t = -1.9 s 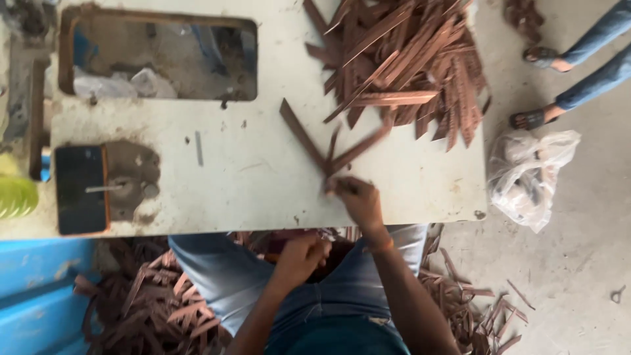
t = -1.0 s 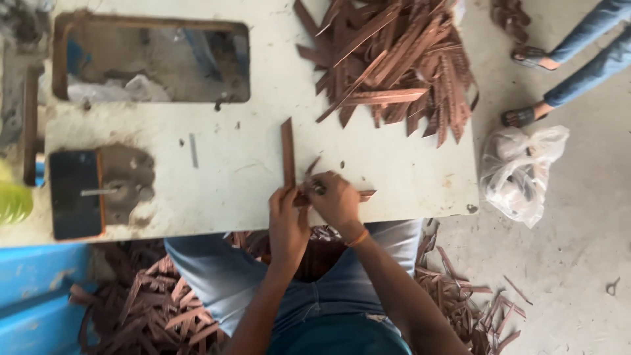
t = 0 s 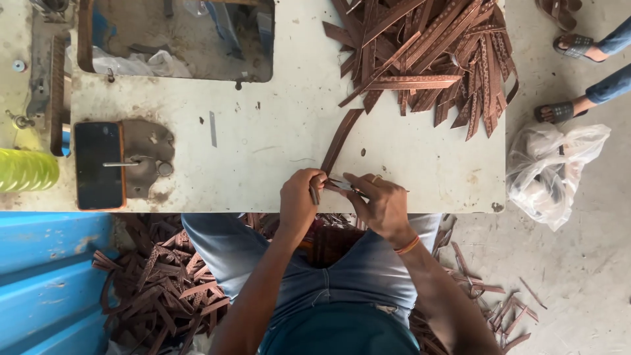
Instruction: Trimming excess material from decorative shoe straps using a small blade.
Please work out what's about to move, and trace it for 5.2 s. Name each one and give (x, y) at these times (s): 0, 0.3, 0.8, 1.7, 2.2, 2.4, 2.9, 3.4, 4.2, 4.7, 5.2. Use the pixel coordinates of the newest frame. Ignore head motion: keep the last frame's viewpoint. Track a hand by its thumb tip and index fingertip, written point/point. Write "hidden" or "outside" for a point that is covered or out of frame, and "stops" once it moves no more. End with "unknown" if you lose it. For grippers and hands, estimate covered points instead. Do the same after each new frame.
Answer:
small thread snips: (345, 185) (338, 183) (337, 183) (336, 182) (337, 182) (335, 180) (346, 185) (343, 184) (339, 185) (365, 179) (357, 186)
right hand: (346, 190)/(348, 174) (347, 184)/(342, 175) (344, 184)/(341, 179) (339, 183)/(339, 178) (337, 185)/(340, 180) (333, 183)/(337, 181) (336, 192)/(347, 173) (345, 188)/(348, 171) (343, 187)/(343, 178) (354, 178)/(354, 172) (354, 188)/(360, 169)

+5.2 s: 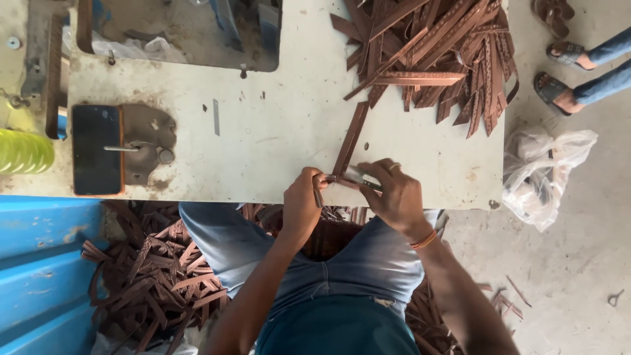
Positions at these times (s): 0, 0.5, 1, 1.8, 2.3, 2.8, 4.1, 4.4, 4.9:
small thread snips: (363, 180) (345, 177) (365, 181) (349, 179) (368, 174) (352, 200) (324, 184) (335, 181) (352, 194)
brown V-shaped sandal strap: (337, 176) (335, 174) (340, 178) (334, 177) (335, 176) (317, 193) (318, 180) (321, 182) (331, 174)
left hand: (321, 180)/(320, 178) (322, 177)/(320, 177) (308, 179)/(310, 182) (309, 180)/(310, 182) (308, 179)/(311, 181) (283, 197)/(294, 202) (296, 188)/(301, 188) (291, 187)/(299, 188) (295, 227)/(296, 233)
right hand: (360, 183)/(367, 164) (347, 181)/(347, 176) (359, 185)/(363, 185) (353, 179)/(352, 176) (354, 177)/(363, 161) (344, 207)/(337, 198) (325, 188)/(324, 179) (335, 186)/(334, 183) (340, 200)/(341, 187)

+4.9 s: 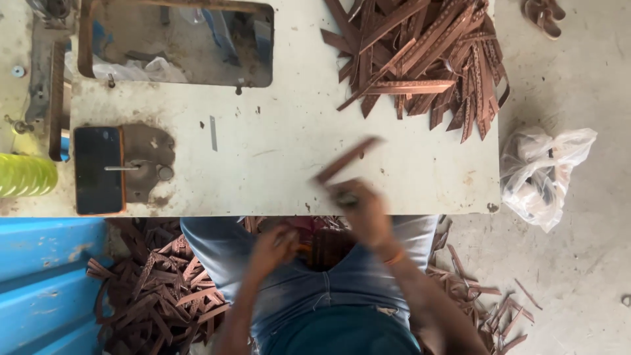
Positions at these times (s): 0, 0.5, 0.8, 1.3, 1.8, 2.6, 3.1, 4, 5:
small thread snips: (345, 198) (375, 104) (367, 180) (365, 167) (359, 182) (360, 184) (358, 185) (353, 186) (347, 190)
brown V-shaped sandal strap: (373, 88) (364, 97) (337, 170) (335, 166) (338, 169) (340, 169) (341, 170) (336, 182) (336, 184)
left hand: (294, 235)/(296, 241) (315, 232)/(315, 231) (337, 224)/(338, 217) (331, 176)/(329, 166) (341, 176)/(337, 169) (353, 170)/(333, 179) (343, 169)/(331, 173) (338, 185)/(331, 186) (337, 187)/(332, 188)
right hand: (334, 205)/(334, 192) (383, 99)/(381, 97) (354, 185)/(357, 166) (357, 164)/(360, 160) (356, 183)/(359, 172) (353, 187)/(353, 176) (354, 189)/(352, 178) (359, 191)/(359, 175) (357, 191)/(351, 187)

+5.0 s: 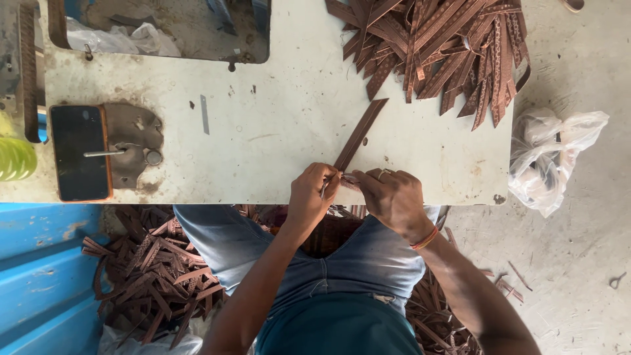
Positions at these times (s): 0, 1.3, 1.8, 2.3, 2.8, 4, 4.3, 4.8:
small thread snips: (350, 178) (349, 176) (347, 175) (356, 179) (358, 177) (342, 168) stops
left hand: (340, 175)/(334, 176) (336, 176)/(332, 173) (336, 177)/(329, 176) (330, 174)/(327, 174) (338, 171)/(331, 169) (321, 172)/(324, 170) stops
right hand: (360, 181)/(354, 176) (355, 180)/(352, 174) (356, 176)/(350, 172) (348, 183)/(359, 160) (349, 182)/(360, 169) (339, 176)/(344, 167) (344, 173)/(343, 165) (339, 174)/(340, 164)

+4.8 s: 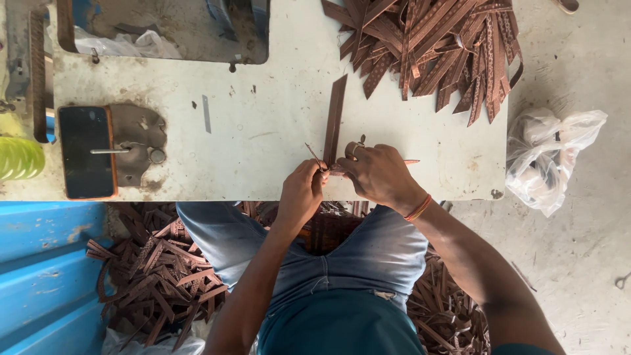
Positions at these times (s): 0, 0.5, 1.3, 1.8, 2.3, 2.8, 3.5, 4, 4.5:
small thread snips: (339, 168) (353, 177) (338, 171) (338, 166) (339, 167) (338, 167) (353, 172) (342, 170) (340, 167)
right hand: (339, 173)/(340, 164) (348, 180)/(353, 175) (339, 177)/(339, 167) (340, 168)/(338, 164) (347, 167)/(339, 162) (343, 171)/(339, 164) (344, 174)/(354, 172) (345, 179)/(349, 162) (344, 174)/(341, 163)

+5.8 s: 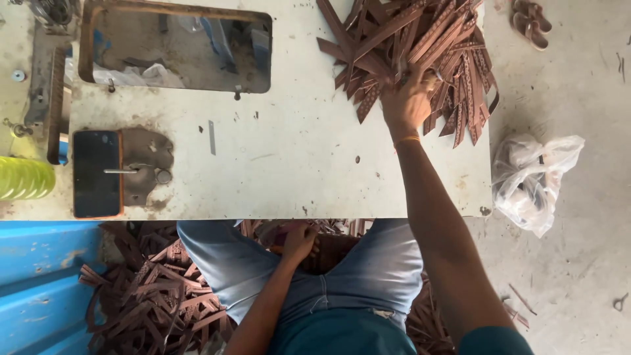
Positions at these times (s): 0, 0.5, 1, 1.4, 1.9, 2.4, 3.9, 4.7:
small thread snips: hidden (382, 162) (372, 169) (372, 166) (373, 169) (370, 173) (351, 199) (353, 201)
brown V-shaped sandal strap: hidden (315, 154) (320, 159) (319, 165) (319, 165) (319, 165) (315, 201) (326, 197)
left hand: (318, 227)/(316, 233) (326, 242)/(318, 244) (325, 168)/(313, 151) (325, 166)/(311, 142) (325, 169)/(311, 147) (322, 169)/(311, 147) (308, 226)/(313, 204) (328, 206)/(323, 199)
right hand: (391, 79)/(411, 63) (371, 162)/(379, 150) (371, 173)/(376, 159) (371, 174)/(377, 161) (369, 173)/(377, 162) (369, 176)/(375, 162) (345, 202)/(349, 194) (348, 205)/(352, 197)

